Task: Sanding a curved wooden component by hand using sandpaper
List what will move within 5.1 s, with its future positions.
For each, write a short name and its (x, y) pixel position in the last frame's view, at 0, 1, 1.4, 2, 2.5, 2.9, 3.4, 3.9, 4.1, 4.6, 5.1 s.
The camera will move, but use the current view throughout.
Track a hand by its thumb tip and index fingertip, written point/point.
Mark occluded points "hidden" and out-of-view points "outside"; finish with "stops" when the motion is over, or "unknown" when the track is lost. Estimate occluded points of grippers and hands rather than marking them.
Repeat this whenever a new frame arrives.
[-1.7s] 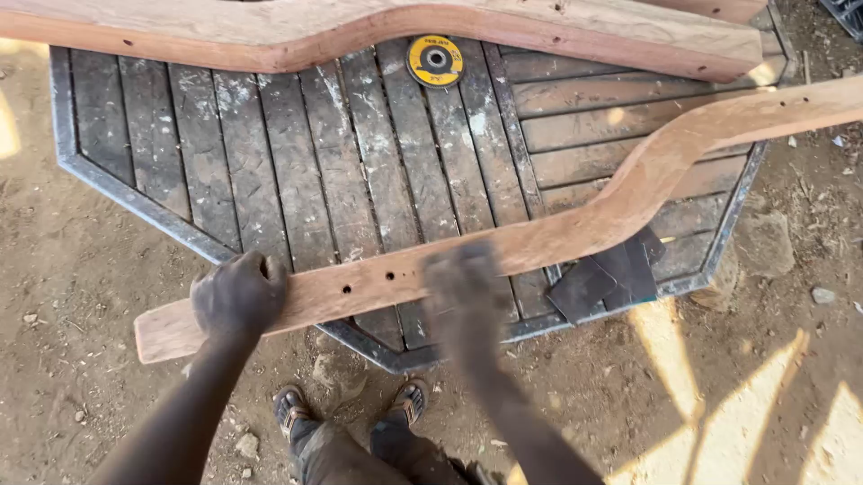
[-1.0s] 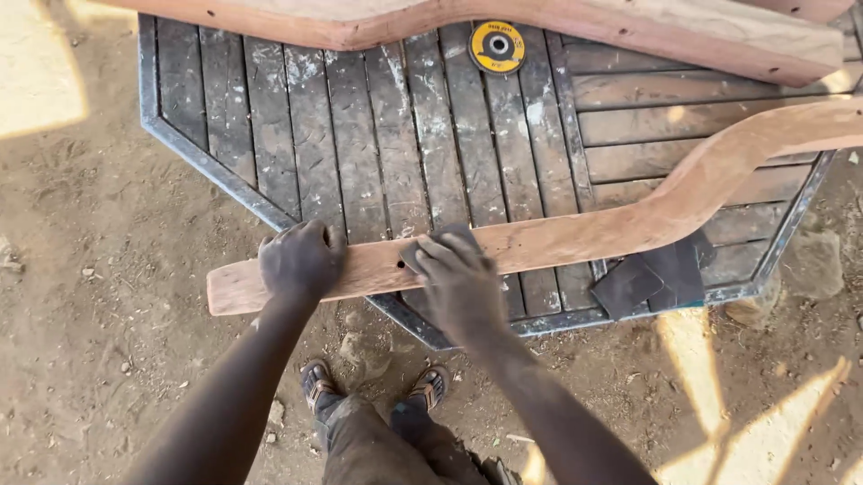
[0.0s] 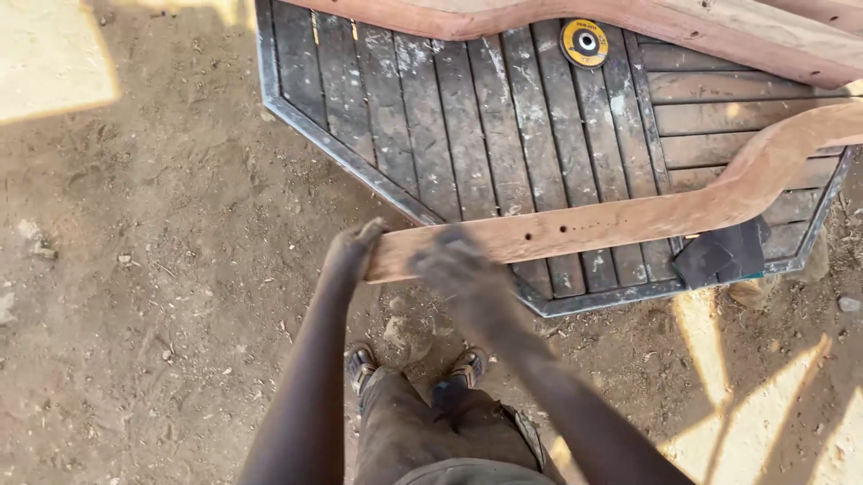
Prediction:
curved wooden component: (667, 216) (636, 217) (656, 210) (691, 207) (715, 206) (750, 192) (728, 203) (734, 200) (732, 203) (705, 210) (575, 220)
dark sandpaper piece: (442, 252) (486, 249) (551, 251) (542, 247) (696, 209) (779, 177) (761, 189) (781, 189) (769, 197) (669, 218) (546, 214)
left hand: (391, 229)/(393, 239) (373, 239)/(391, 235) (374, 239)/(389, 235) (408, 265)/(396, 232) (483, 276)/(469, 218) (612, 252)/(590, 200) (602, 257)/(589, 202) (610, 255)/(595, 202) (607, 256)/(591, 202) (586, 256)/(589, 216) (468, 240)/(439, 184)
right hand: (420, 280)/(405, 250) (462, 264)/(469, 242) (530, 266)/(533, 246) (518, 268)/(536, 248) (666, 206)/(676, 195) (748, 190)/(750, 178) (739, 195)/(735, 181) (757, 195)/(756, 178) (736, 203)/(739, 185) (643, 232)/(647, 211) (529, 247)/(527, 211)

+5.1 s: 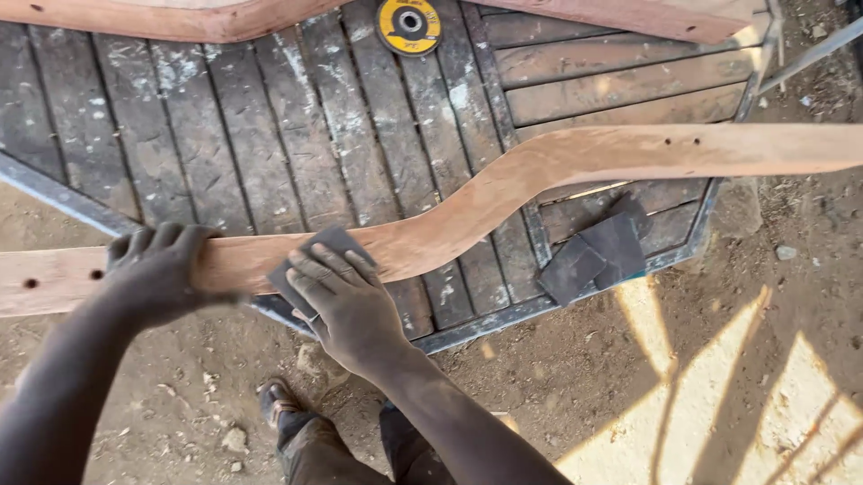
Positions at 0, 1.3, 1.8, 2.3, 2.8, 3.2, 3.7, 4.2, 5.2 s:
curved wooden component: (405, 249) (411, 245) (404, 250) (410, 247) (416, 245) (413, 247) (414, 243) (397, 255) (359, 297)
dark sandpaper piece: (321, 267) (531, 168) (550, 155) (653, 138) (605, 145) (503, 186) (628, 159) (515, 181) (578, 223)
left hand: (246, 304)/(214, 232) (346, 222)/(331, 234) (351, 223)/(334, 237) (349, 222)/(332, 237) (349, 220)/(332, 235) (346, 220)/(330, 233) (364, 214)/(334, 224) (477, 242)/(467, 198) (491, 254)/(466, 189)
right hand: (303, 312)/(287, 270) (522, 187)/(509, 175) (516, 154)/(527, 142) (643, 150)/(639, 129) (536, 196)/(524, 174) (442, 247)/(433, 215) (599, 184)/(600, 157) (487, 207)/(490, 178) (537, 257)/(562, 214)

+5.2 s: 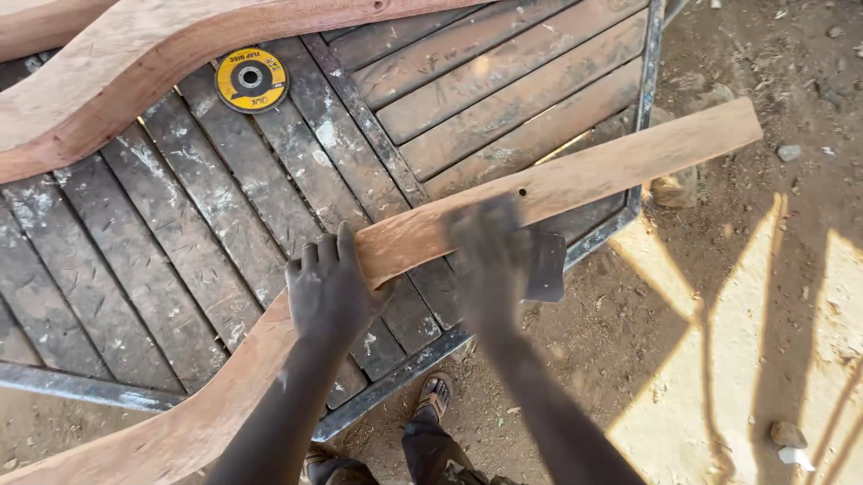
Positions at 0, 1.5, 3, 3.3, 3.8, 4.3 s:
curved wooden component: (249, 384) (262, 359) (236, 394) (209, 418) (213, 413) (225, 405)
dark sandpaper piece: (483, 222) (733, 115) (648, 147) (344, 290) (357, 285) (464, 199)
left hand: (395, 286)/(345, 229) (398, 285)/(348, 234) (396, 279)/(344, 223) (330, 324)/(287, 271) (199, 462)/(153, 423) (221, 457)/(163, 405)
right hand: (455, 268)/(460, 220) (722, 120)/(717, 107) (633, 147)/(623, 138) (339, 346)/(311, 317) (347, 306)/(338, 319) (449, 223)/(445, 197)

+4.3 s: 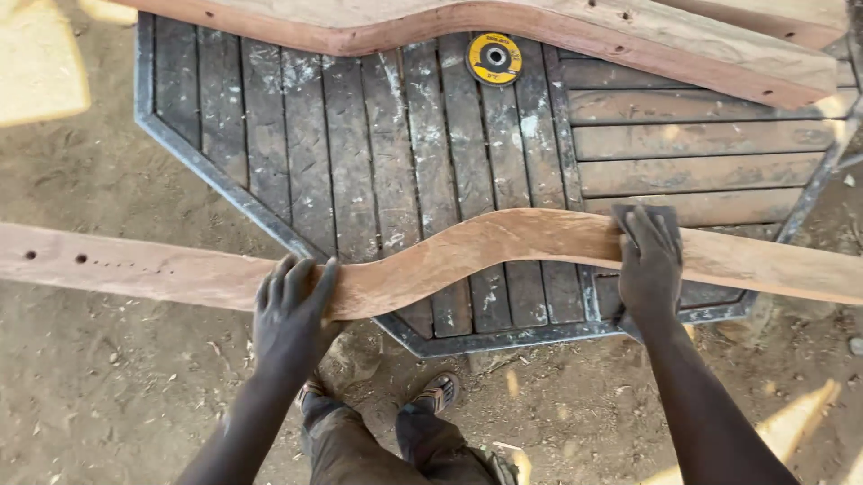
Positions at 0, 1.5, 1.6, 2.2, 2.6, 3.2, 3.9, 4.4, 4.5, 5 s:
curved wooden component: (371, 288) (366, 290) (366, 288) (367, 285) (362, 289) (369, 287) (458, 256) (516, 176) (504, 190) (550, 181)
dark sandpaper piece: (645, 225) (471, 280) (433, 299) (420, 291) (416, 281) (459, 249) (605, 337) (565, 388) (553, 390) (562, 385)
left hand: (344, 327)/(337, 262) (342, 327)/(337, 265) (339, 327)/(337, 262) (341, 325)/(338, 264) (343, 327)/(339, 264) (344, 326)/(341, 263) (447, 293)/(436, 239) (491, 241)/(489, 146) (476, 238)/(464, 171) (541, 221)/(525, 161)
right hand: (620, 238)/(628, 216) (453, 305)/(448, 284) (419, 333)/(411, 314) (425, 309)/(410, 287) (403, 322)/(390, 295) (441, 256)/(427, 240) (618, 347)/(606, 337) (578, 391)/(563, 378) (563, 392)/(551, 377) (576, 390)/(562, 375)

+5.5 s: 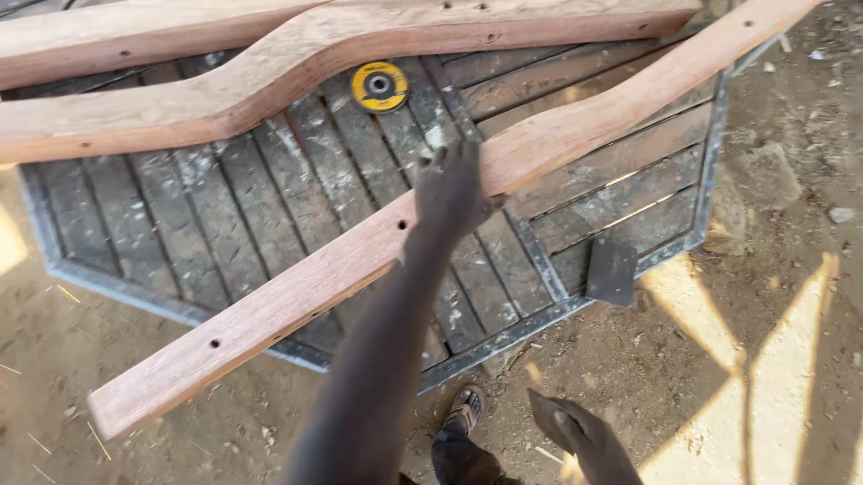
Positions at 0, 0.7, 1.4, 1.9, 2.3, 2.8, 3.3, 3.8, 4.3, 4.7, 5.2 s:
curved wooden component: (499, 164) (475, 199) (430, 219) (423, 218) (420, 232) (433, 232) (427, 231) (417, 233) (430, 225) (457, 213) (477, 203)
dark sandpaper piece: (550, 418) (467, 322) (410, 257) (408, 259) (411, 258) (438, 258) (397, 268) (398, 271) (411, 237) (327, 296) (339, 297)
left hand: (509, 202)/(476, 146) (245, 362)/(186, 324) (239, 376)/(192, 338) (244, 370)/(214, 327) (243, 374)/(207, 332) (251, 371)/(205, 332) (252, 368)/(207, 332) (246, 372)/(210, 332) (224, 373)/(211, 335) (239, 373)/(210, 331) (254, 370)/(217, 328)
right hand: (556, 414)/(538, 398) (466, 334)/(456, 301) (386, 286)/(386, 253) (379, 278)/(384, 247) (382, 275)/(387, 248) (415, 266)/(408, 249) (364, 286)/(364, 263) (373, 291)/(371, 263) (383, 244)/(377, 223) (308, 332)/(299, 299) (316, 351)/(309, 333)

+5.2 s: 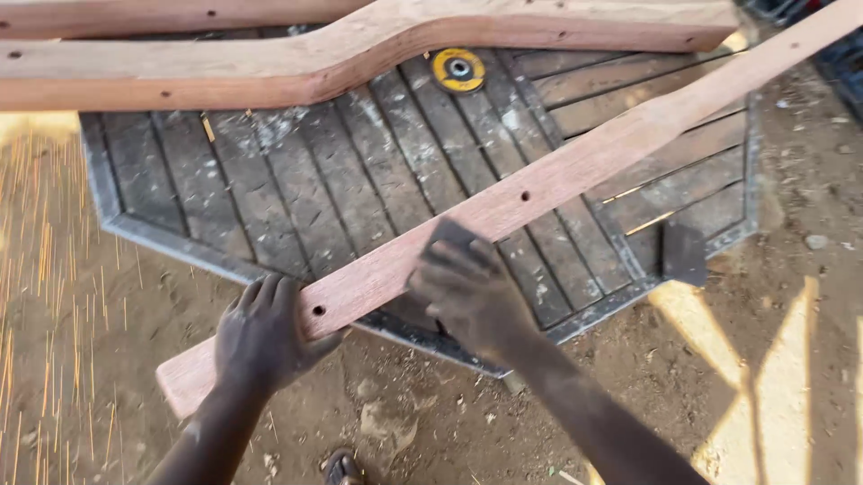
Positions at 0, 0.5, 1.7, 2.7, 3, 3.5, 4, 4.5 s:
dark sandpaper piece: (452, 251) (583, 176) (585, 164) (560, 176) (610, 160) (649, 144) (578, 176) (553, 199)
right hand: (427, 309)/(417, 291) (566, 196)/(539, 180) (576, 188)/(545, 170) (530, 197)/(522, 180) (587, 164)/(587, 144) (582, 172)/(578, 159) (547, 188)/(534, 192) (526, 219)/(517, 206)

